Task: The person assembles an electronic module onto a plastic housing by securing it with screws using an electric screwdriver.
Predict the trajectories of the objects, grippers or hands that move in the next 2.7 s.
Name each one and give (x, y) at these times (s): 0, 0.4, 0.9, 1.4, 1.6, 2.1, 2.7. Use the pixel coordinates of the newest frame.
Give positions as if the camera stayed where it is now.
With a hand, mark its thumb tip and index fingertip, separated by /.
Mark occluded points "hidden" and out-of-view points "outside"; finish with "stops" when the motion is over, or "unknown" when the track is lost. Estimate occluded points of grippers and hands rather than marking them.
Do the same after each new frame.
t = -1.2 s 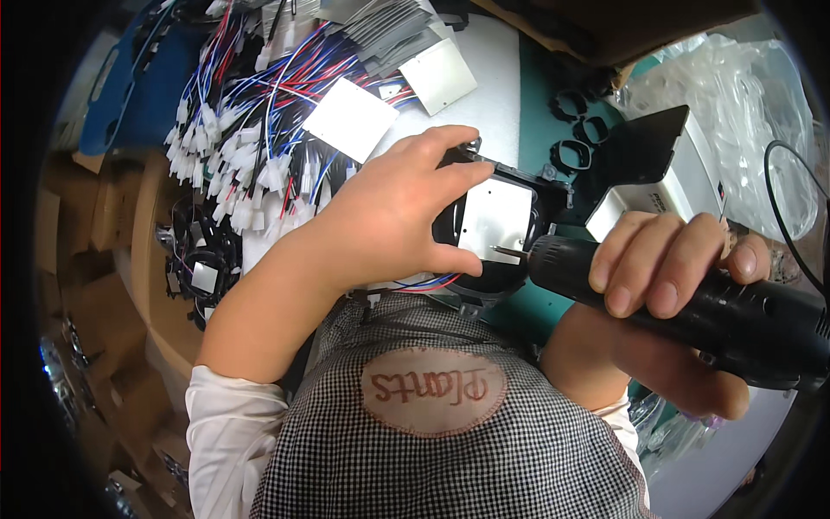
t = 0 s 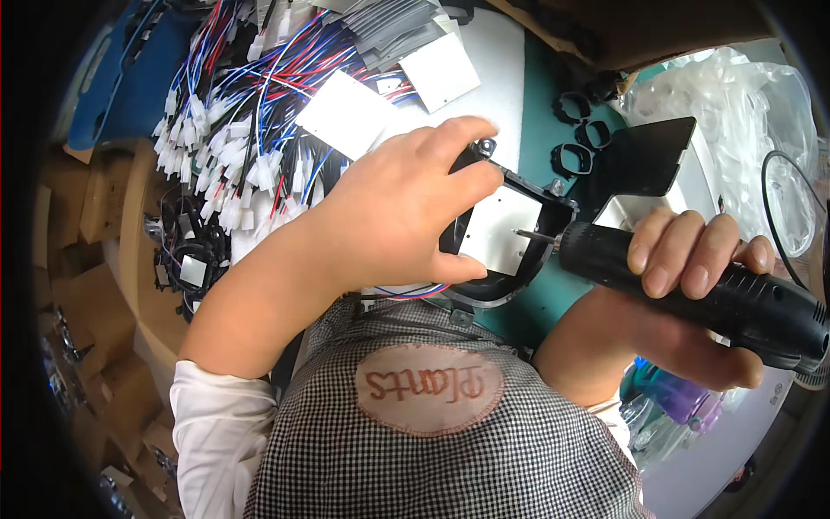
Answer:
black electric screwdriver: (687, 283) (670, 282) (664, 269) (649, 291) (655, 275) (697, 322) (687, 295)
black plastic housing with wired metal module: (501, 231) (501, 230) (500, 226) (492, 225) (495, 226) (155, 213) (160, 271)
left hand: (458, 258)/(490, 179) (460, 247)/(496, 171) (461, 254)/(497, 173) (468, 252)/(494, 179) (473, 252)/(499, 174) (138, 245)/(124, 189) (139, 249)/(148, 238)
right hand: (735, 413)/(763, 256) (691, 438)/(743, 240) (674, 427)/(715, 212) (584, 428)/(623, 210) (634, 408)/(663, 203) (745, 420)/(777, 294) (739, 357)/(732, 247)

